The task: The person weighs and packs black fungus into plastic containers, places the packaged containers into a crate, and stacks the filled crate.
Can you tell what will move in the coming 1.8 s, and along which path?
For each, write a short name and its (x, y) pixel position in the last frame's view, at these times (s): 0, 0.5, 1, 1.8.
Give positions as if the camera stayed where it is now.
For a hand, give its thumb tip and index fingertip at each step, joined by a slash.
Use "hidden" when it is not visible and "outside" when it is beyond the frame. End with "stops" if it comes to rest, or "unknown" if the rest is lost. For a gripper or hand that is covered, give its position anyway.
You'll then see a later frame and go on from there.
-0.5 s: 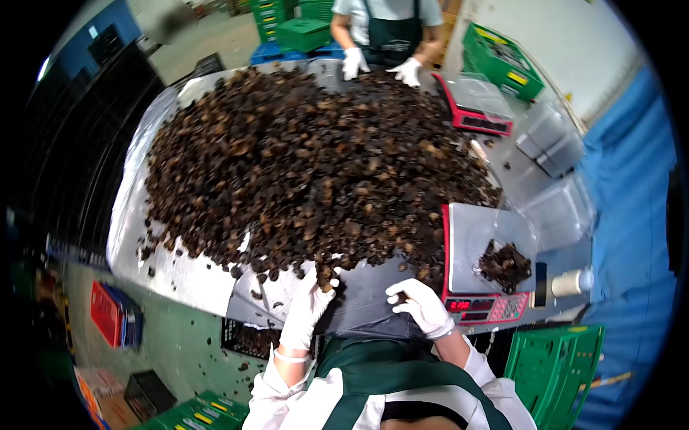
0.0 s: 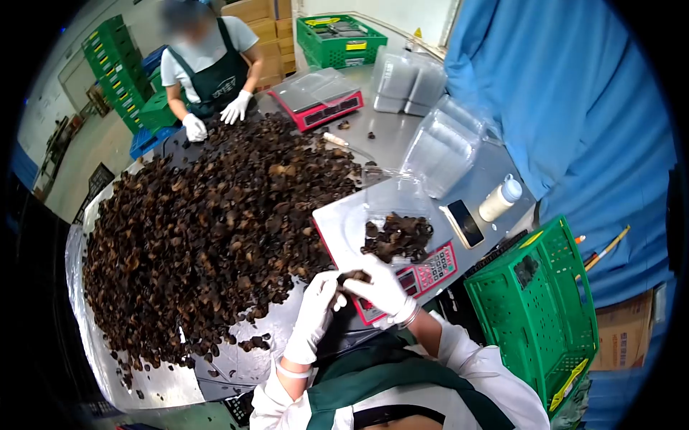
clear plastic clamshell container: (396, 229) (396, 229) (386, 232) (387, 240)
left hand: (332, 280)/(341, 277) (302, 286)/(296, 273) (349, 241)/(350, 230) (359, 262)/(360, 260)
right hand: (347, 285)/(344, 271) (434, 231)/(432, 218) (423, 208)/(430, 192) (429, 256)/(429, 259)

